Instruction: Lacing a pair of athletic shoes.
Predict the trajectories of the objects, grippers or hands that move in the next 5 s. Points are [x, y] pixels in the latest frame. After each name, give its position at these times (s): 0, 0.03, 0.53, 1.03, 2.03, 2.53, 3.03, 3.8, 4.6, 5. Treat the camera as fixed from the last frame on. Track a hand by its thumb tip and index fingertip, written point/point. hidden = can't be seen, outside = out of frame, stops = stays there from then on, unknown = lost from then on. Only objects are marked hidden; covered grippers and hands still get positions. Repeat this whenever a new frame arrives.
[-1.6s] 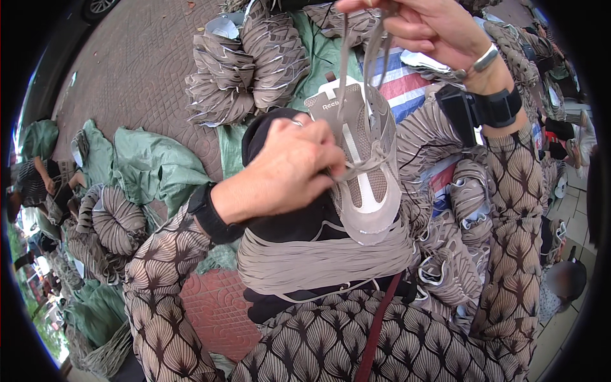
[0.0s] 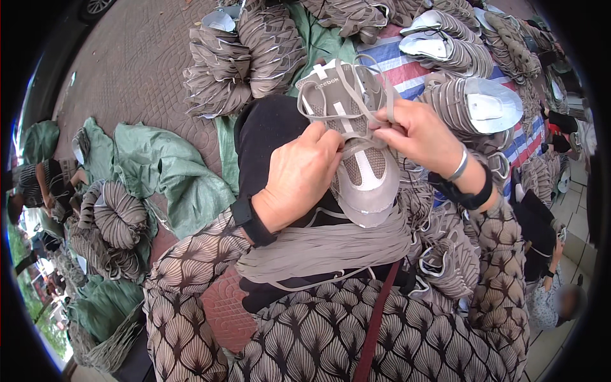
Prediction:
flat taupe shoelace: [355, 136] [355, 136] [353, 136] [354, 137] [356, 136] [348, 137] [357, 137] [365, 135] [364, 95] [356, 140]
left hand: [338, 160]/[335, 152] [338, 159]/[335, 152] [342, 156]/[337, 152] [338, 164]/[334, 153] [334, 150]/[330, 143] [308, 142]/[300, 139] [319, 162]/[331, 141] [363, 139]/[361, 125] [363, 139]/[357, 134] [344, 79]/[332, 70]
right hand: [378, 149]/[381, 143] [378, 147]/[381, 140] [374, 139]/[373, 132] [376, 140]/[377, 133] [380, 134]/[380, 129] [381, 103]/[380, 128] outside unknown

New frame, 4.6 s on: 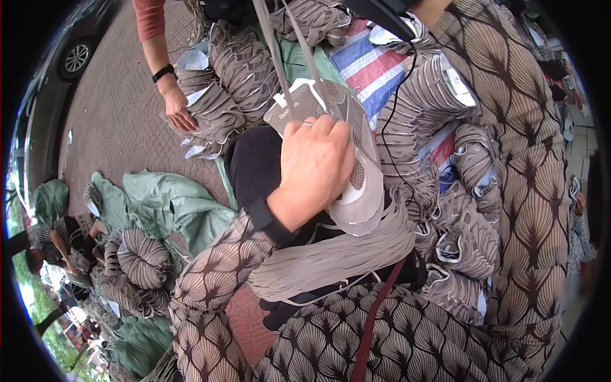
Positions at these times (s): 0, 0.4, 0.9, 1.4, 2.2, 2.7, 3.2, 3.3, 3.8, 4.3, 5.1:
taupe Reebok shoe upper: [346, 158] [337, 153] [341, 154] [313, 163] [327, 155] [353, 151] [360, 152] stops
flat taupe shoelace: [329, 110] [339, 151] [340, 153] [310, 158] [326, 149] [350, 145] [359, 145] stops
left hand: [345, 149]/[337, 146] [308, 99]/[299, 90] [302, 68]/[307, 64] outside [130, 241]/[136, 255] [138, 224]/[138, 217] [169, 191]/[171, 192] [197, 165]/[205, 160] [317, 161]/[312, 173] [330, 153]/[326, 169] [325, 162]/[327, 139]
right hand: outside outside outside [294, 119]/[294, 118] unknown

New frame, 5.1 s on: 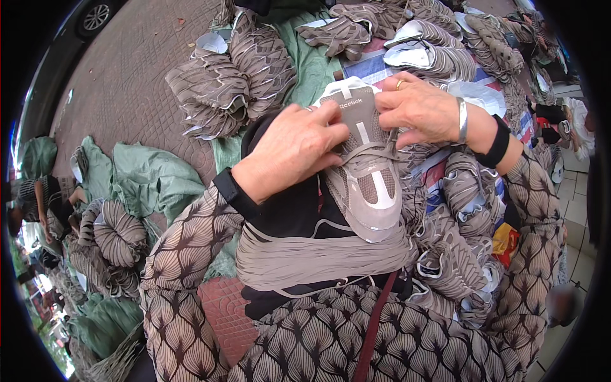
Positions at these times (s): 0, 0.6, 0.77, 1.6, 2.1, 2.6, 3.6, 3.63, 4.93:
taupe Reebok shoe upper: [367, 158] [353, 156] [355, 153] [345, 147] [357, 152] [356, 156] [356, 156] [356, 156] [349, 147]
flat taupe shoelace: [368, 153] [354, 150] [357, 144] [345, 142] [357, 147] [356, 150] [353, 148] [353, 149] [347, 141]
left hand: [333, 161]/[340, 139] [327, 149]/[319, 149] [330, 139]/[325, 138] outside [333, 116]/[329, 109] [323, 146]/[322, 138] [305, 151]/[309, 143] [305, 150]/[309, 142] [293, 8]/[317, 20]
right hand: [404, 146]/[395, 128] [370, 134]/[374, 131] [357, 108]/[361, 112] outside outside/[340, 8] outside/[353, 13] outside outside [348, 31]/[357, 46]

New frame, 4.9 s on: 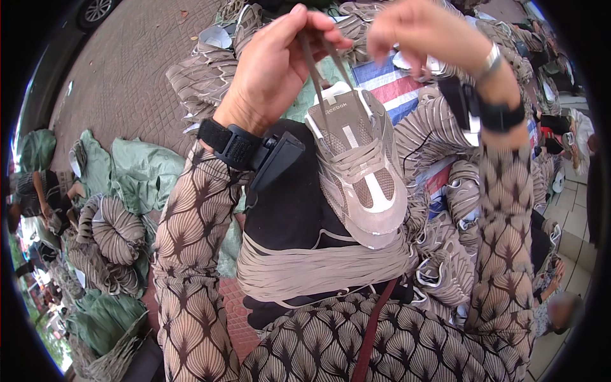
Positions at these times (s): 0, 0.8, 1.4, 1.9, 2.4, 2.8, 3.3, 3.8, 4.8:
left hand: [307, 6]/[333, 21] [119, 197]/[120, 195] [172, 134]/[182, 126] [319, 163]/[315, 168] [321, 169]/[315, 167] [328, 164]/[321, 167] [320, 165]/[327, 149] [346, 117]/[343, 118] outside
right hand: [366, 35]/[374, 52] [562, 137]/[562, 138] [403, 134]/[400, 140] [393, 134]/[402, 134] [397, 134]/[404, 137] [397, 134]/[404, 136] [403, 139]/[394, 124] [363, 95]/[368, 91] outside/[350, 6]

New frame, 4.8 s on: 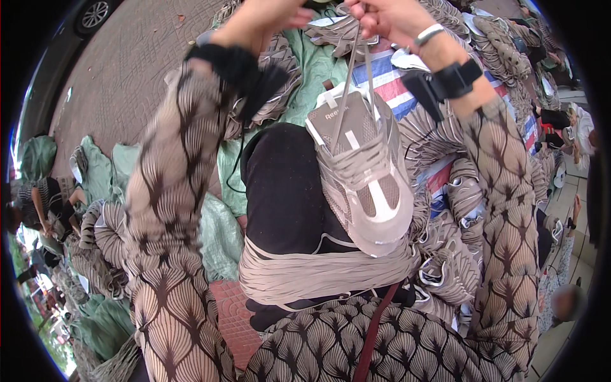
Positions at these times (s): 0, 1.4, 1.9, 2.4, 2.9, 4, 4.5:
taupe Reebok shoe upper: [363, 168] [364, 171] [367, 173] [363, 172] [361, 164] [350, 156] [344, 144]
flat taupe shoelace: [360, 160] [361, 167] [370, 155] [358, 165] [358, 161] [344, 93] [331, 94]
left hand: outside [361, 149]/[353, 137] [372, 181]/[373, 174] [320, 171]/[347, 140] [334, 163]/[336, 153] [378, 149]/[375, 142] [363, 149]/[366, 142]
right hand: outside/[342, 9] [365, 1]/[350, 12] [375, 17]/[354, 30] [374, 23]/[358, 40] [370, 21]/[353, 37] [342, 14]/[340, 29] [332, 19]/[333, 35]

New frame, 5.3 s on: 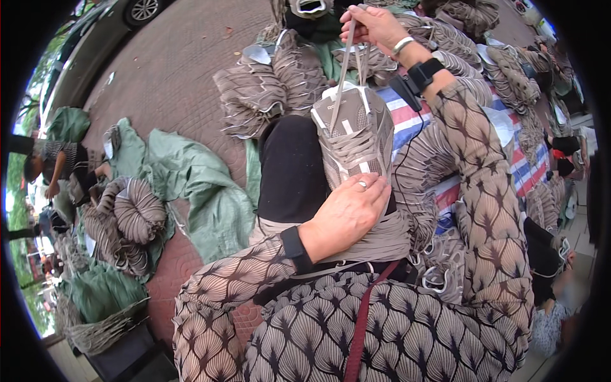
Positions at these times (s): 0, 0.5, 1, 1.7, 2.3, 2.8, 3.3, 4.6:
taupe Reebok shoe upper: [352, 151] [362, 160] [359, 158] [359, 155] [354, 148] [352, 151] [354, 153] [360, 156]
flat taupe shoelace: [350, 145] [351, 89] [358, 95] [353, 141] [348, 136] [347, 140] [352, 140] [354, 147]
left hand: [372, 212]/[385, 188] [377, 135]/[362, 128] [354, 124]/[350, 123] [350, 102]/[352, 119] [352, 100]/[342, 118] [290, 111]/[280, 73] [348, 89]/[350, 92] [333, 134]/[327, 136]
right hand: [351, 8]/[343, 19] [361, 10]/[351, 27] [356, 27]/[349, 44] outside [354, 77]/[348, 110] [342, 121]/[360, 138] [343, 110]/[359, 127] [367, 132]/[356, 133]

